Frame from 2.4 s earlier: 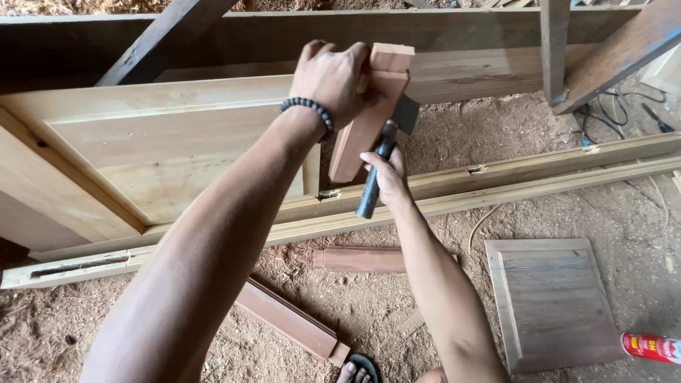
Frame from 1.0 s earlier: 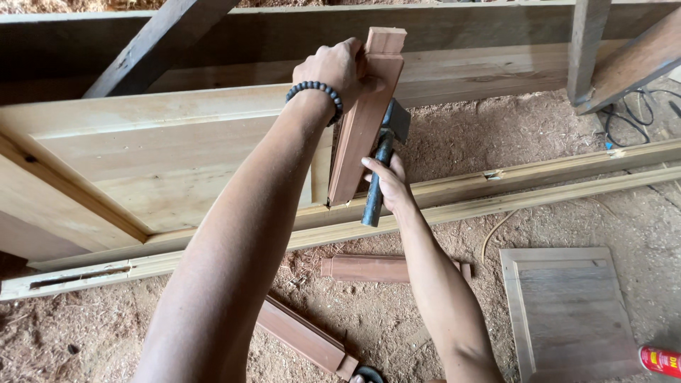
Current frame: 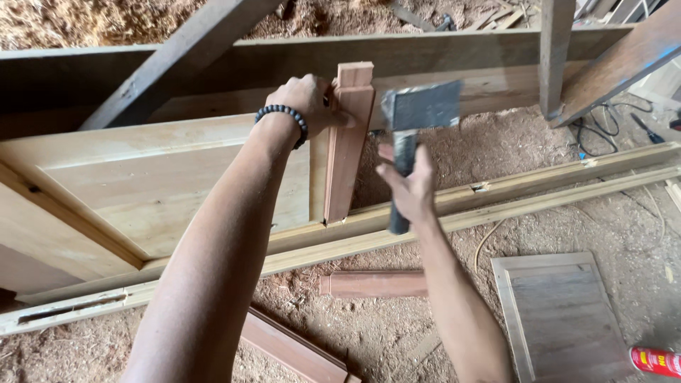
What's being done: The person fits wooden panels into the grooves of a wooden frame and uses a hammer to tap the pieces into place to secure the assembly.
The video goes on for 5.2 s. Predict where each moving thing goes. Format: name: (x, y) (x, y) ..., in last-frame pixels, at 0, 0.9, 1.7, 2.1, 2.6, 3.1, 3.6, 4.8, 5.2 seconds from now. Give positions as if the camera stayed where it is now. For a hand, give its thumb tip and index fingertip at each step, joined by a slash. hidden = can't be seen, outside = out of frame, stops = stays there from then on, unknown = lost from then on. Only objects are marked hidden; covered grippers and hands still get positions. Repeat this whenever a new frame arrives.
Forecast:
reddish wooden rail with tenon ends: (347, 147) (347, 152) (346, 163) (345, 163) (343, 166) (343, 163) (344, 161) (342, 170) (344, 174)
hatchet-style hammer with dark handle: (405, 141) outside (392, 61) (390, 69) (391, 77) (387, 60) (403, 44) (397, 82) (394, 92)
left hand: (354, 130)/(333, 118) (355, 132)/(331, 121) (346, 136)/(329, 124) (347, 138)/(319, 124) stops
right hand: (381, 171)/(397, 150) (428, 52)/outside (420, 93)/(410, 65) (420, 94)/(407, 67) (419, 105)/(406, 76) (418, 95)/(405, 59) (430, 80)/(423, 53) (421, 110)/(413, 90) (416, 119)/(409, 96)

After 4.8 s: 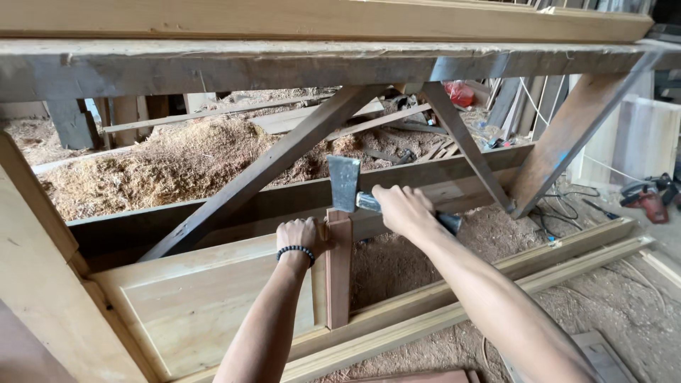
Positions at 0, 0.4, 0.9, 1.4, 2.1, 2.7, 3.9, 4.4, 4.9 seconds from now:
hatchet-style hammer with dark handle: (368, 201) (368, 207) (387, 294) (373, 320) (394, 317) (404, 309) (373, 327) (392, 246) (356, 205)
right hand: (389, 217)/(381, 205) (387, 223)/(379, 209) (381, 317)/(383, 313) (372, 341)/(375, 339) (387, 337)/(388, 330) (390, 329)/(393, 324) (372, 354)/(373, 346) (382, 264)/(391, 257) (383, 209)/(377, 208)

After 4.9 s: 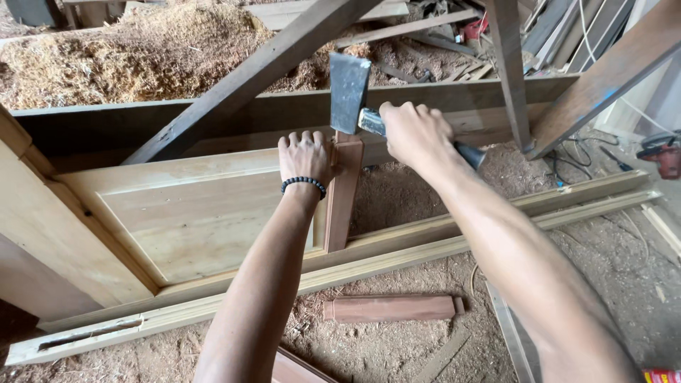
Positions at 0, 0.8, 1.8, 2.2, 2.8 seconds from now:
hatchet-style hammer with dark handle: (373, 122) (388, 92) (382, 187) (398, 171) (375, 127)
left hand: (345, 172)/(320, 150) (347, 170)/(321, 152) (340, 160)/(322, 153) (340, 158)/(321, 152) (344, 170)/(318, 146)
right hand: (404, 130)/(397, 129) (405, 118)/(407, 99) (373, 213)/(375, 213) (393, 198)/(396, 193) (402, 140)/(396, 131)

